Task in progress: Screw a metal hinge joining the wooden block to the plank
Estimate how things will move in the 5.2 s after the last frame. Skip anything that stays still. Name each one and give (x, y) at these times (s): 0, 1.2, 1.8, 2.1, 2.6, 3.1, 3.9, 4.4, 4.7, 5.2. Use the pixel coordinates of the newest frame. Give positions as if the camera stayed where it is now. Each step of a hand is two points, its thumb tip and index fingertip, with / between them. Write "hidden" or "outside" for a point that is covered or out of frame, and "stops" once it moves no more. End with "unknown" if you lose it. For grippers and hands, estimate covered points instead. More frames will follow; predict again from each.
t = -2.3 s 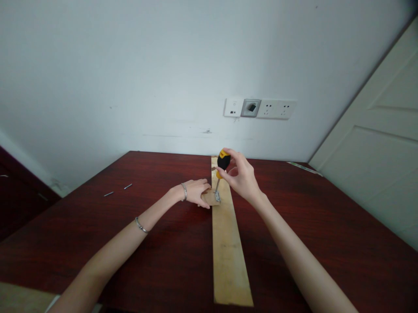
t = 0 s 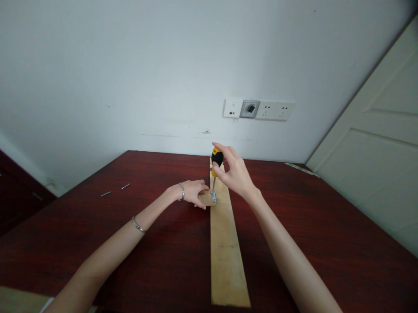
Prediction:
yellow and black screwdriver: (216, 167) (216, 167) (218, 164) (231, 170) (224, 192) (219, 193) (220, 197) stops
right hand: (214, 164)/(211, 144) (214, 164)/(213, 144) (220, 160)/(222, 138) (232, 160)/(237, 145) (219, 182)/(220, 174) (216, 183)/(216, 173) (215, 194)/(214, 194) (214, 192)/(213, 191) stops

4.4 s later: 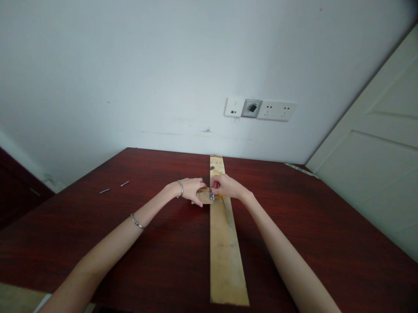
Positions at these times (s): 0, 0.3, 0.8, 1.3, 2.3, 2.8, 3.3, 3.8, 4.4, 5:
silver screw: (211, 191) (210, 191) (209, 190) (209, 187) (214, 181) (212, 179) (209, 179) (163, 178) hidden hidden
left hand: (203, 208)/(204, 191) (202, 208)/(204, 191) (201, 207)/(205, 189) (202, 206)/(205, 188) (197, 210)/(202, 192) (201, 197)/(206, 186) (211, 183)/(209, 187) (163, 181)/(159, 186) (108, 204)/(109, 202) (104, 200)/(107, 202)
right hand: (214, 191)/(213, 190) (213, 191)/(212, 191) (212, 190)/(210, 190) (213, 188)/(210, 186) (217, 182)/(215, 181) (215, 182)/(213, 181) (212, 182)/(210, 178) (222, 171)/(221, 170) (222, 173)/(222, 174) (225, 174)/(224, 175)

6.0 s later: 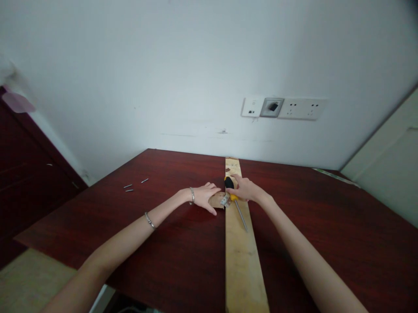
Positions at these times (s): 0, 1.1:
yellow and black screwdriver: (233, 197) (239, 168)
right hand: (228, 189)/(230, 178) (238, 167)/(245, 156)

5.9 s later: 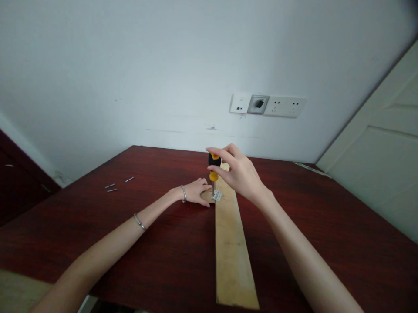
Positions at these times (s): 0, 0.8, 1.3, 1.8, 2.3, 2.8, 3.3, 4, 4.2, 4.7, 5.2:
yellow and black screwdriver: (214, 172) (216, 172) (220, 170) (220, 171) (222, 170) (224, 167) (224, 165) (233, 158) (235, 157) (235, 160) (234, 162)
right hand: (214, 167)/(209, 148) (215, 168)/(209, 150) (224, 166)/(217, 142) (218, 167)/(214, 149) (222, 165)/(217, 144) (229, 163)/(222, 143) (231, 160)/(226, 137) (239, 148)/(247, 125) (243, 144)/(251, 120) (240, 146)/(243, 123) (240, 146)/(236, 127)

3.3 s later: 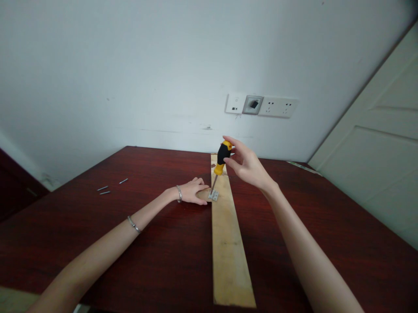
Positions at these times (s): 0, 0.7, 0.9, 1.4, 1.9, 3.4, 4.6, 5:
yellow and black screwdriver: (220, 165) (229, 158) (231, 157) (231, 160) (230, 162) (234, 166) (229, 195) (229, 195)
small wooden block: (204, 195) (206, 191) (207, 191) (210, 197) (210, 197) (215, 202) (210, 195) (210, 194)
metal hinge: (214, 196) (215, 193) (217, 191) (220, 197) (219, 197) (225, 204) (221, 196) (220, 195)
silver screw: hidden (213, 191) (215, 190) (218, 196) (218, 196) (224, 201) (220, 193) (219, 192)
left hand: (206, 205)/(210, 189) (209, 202)/(212, 185) (211, 202)/(214, 185) (212, 208)/(217, 190) (213, 208)/(217, 189) (218, 216)/(222, 194) (212, 209)/(219, 187) (212, 208)/(218, 187)
right hand: (227, 161)/(221, 138) (235, 148)/(242, 125) (239, 144)/(246, 120) (236, 146)/(238, 124) (236, 146)/(231, 127) (228, 149)/(239, 124) (221, 180)/(224, 178) (219, 174)/(225, 177)

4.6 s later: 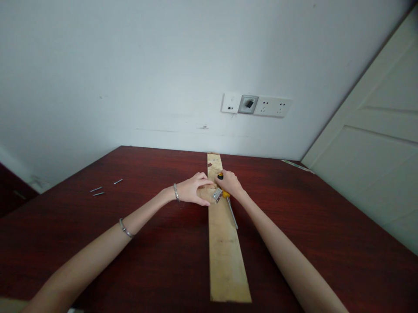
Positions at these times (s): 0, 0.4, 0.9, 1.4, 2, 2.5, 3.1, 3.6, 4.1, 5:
small wooden block: (206, 194) (206, 193) (206, 188) (206, 187) (205, 187) (205, 192) (151, 176) (132, 185) stops
metal hinge: (217, 195) (217, 194) (216, 188) (218, 188) (219, 186) (219, 182) (212, 180) (210, 179) (222, 168) (220, 172)
silver screw: (216, 192) (216, 191) (216, 184) (218, 182) (217, 181) (216, 179) (209, 177) (207, 177) (219, 167) (216, 169)
left hand: (208, 207)/(215, 186) (209, 207)/(215, 185) (209, 202)/(215, 178) (209, 200)/(216, 177) (208, 199)/(215, 177) (207, 206)/(214, 186) (151, 184)/(156, 169) (135, 194)/(144, 177) (214, 178)/(220, 157) (219, 174)/(213, 162)
right hand: (217, 179)/(220, 177) (215, 173)/(222, 176) (219, 176)/(219, 180) (218, 184)/(224, 189) (218, 181)/(222, 186) (219, 175)/(220, 180) (213, 173)/(211, 177) (212, 172)/(210, 177) (222, 161)/(223, 167) (219, 164)/(223, 171)

